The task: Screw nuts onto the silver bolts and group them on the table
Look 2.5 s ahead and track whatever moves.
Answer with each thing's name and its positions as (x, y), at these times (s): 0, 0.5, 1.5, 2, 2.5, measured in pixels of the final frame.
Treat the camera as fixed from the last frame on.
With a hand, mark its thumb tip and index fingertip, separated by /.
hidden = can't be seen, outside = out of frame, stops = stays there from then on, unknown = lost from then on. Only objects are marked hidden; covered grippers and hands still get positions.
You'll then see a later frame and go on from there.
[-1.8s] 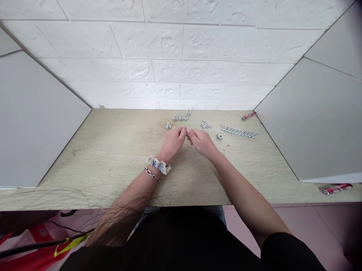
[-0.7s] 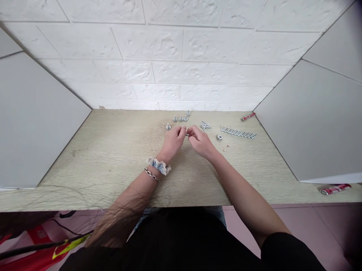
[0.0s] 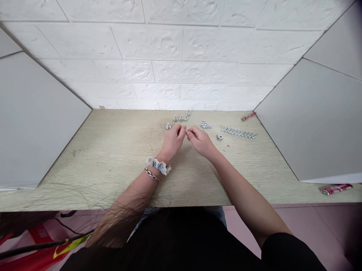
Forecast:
right hand: (187, 132)/(189, 137) (190, 130)/(190, 139) (188, 131)/(190, 139) (187, 135)/(189, 142) (186, 142)/(184, 143)

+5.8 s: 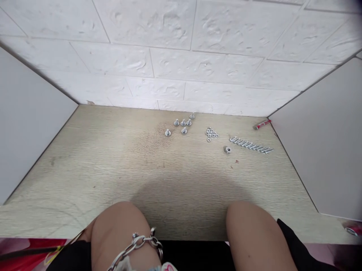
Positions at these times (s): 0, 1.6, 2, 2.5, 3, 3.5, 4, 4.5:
silver bolt: (232, 139) (232, 139) (232, 139) (209, 146) (184, 153) (184, 151) stops

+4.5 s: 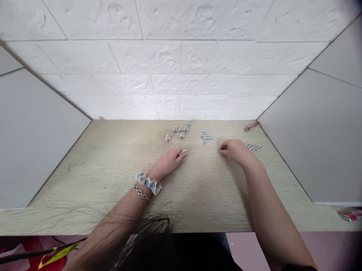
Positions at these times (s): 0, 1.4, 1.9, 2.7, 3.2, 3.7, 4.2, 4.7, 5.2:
silver flat washer: (222, 149) (185, 157) (183, 157) (180, 157) (181, 154) hidden hidden hidden hidden
small silver hex nut: (204, 142) (204, 142) (204, 142) (198, 148) (196, 150) (193, 151) (190, 155) (190, 155) hidden
left hand: (187, 154)/(181, 161) (191, 166)/(192, 164) (192, 156)/(191, 163) (183, 152)/(187, 152) (182, 153)/(187, 154) (189, 155)/(190, 155) (189, 159)/(189, 165) stops
right hand: (222, 152)/(221, 153) (185, 161)/(182, 154) (184, 162)/(180, 156) (200, 151)/(198, 149) (197, 151)/(195, 153) (195, 154)/(191, 150) (188, 156)/(184, 155) (189, 156)/(185, 156) (190, 157)/(184, 158)

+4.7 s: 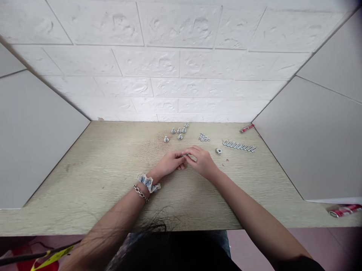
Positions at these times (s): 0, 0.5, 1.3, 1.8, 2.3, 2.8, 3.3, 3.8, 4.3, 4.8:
silver bolt: (184, 156) hidden hidden (186, 154) (182, 151) (178, 147) (181, 155) stops
left hand: (186, 159)/(186, 165) (187, 160)/(185, 166) (188, 157)/(187, 165) (187, 158)/(190, 161) (188, 166)/(188, 173) (184, 148)/(180, 156) (185, 158)/(186, 162) (184, 161)/(188, 159) (186, 159)/(189, 158) (187, 159)/(189, 159)
right hand: (187, 156)/(183, 157) (187, 157)/(182, 158) (186, 153)/(186, 149) (188, 157)/(183, 155) (184, 155)/(185, 155) (197, 147)/(190, 150) (187, 156)/(180, 155) (185, 157)/(182, 155) (186, 152)/(189, 163) (187, 152)/(184, 147)

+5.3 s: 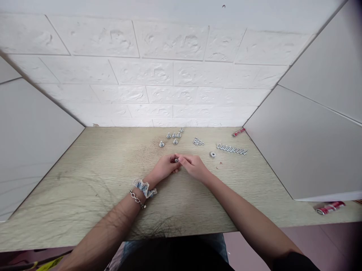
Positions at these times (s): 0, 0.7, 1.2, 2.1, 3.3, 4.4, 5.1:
right hand: (179, 159)/(173, 157) (185, 152)/(182, 163) (183, 154)/(178, 161) (184, 154)/(182, 160) (183, 164)/(181, 161) (181, 161)/(183, 165) (181, 162)/(183, 164)

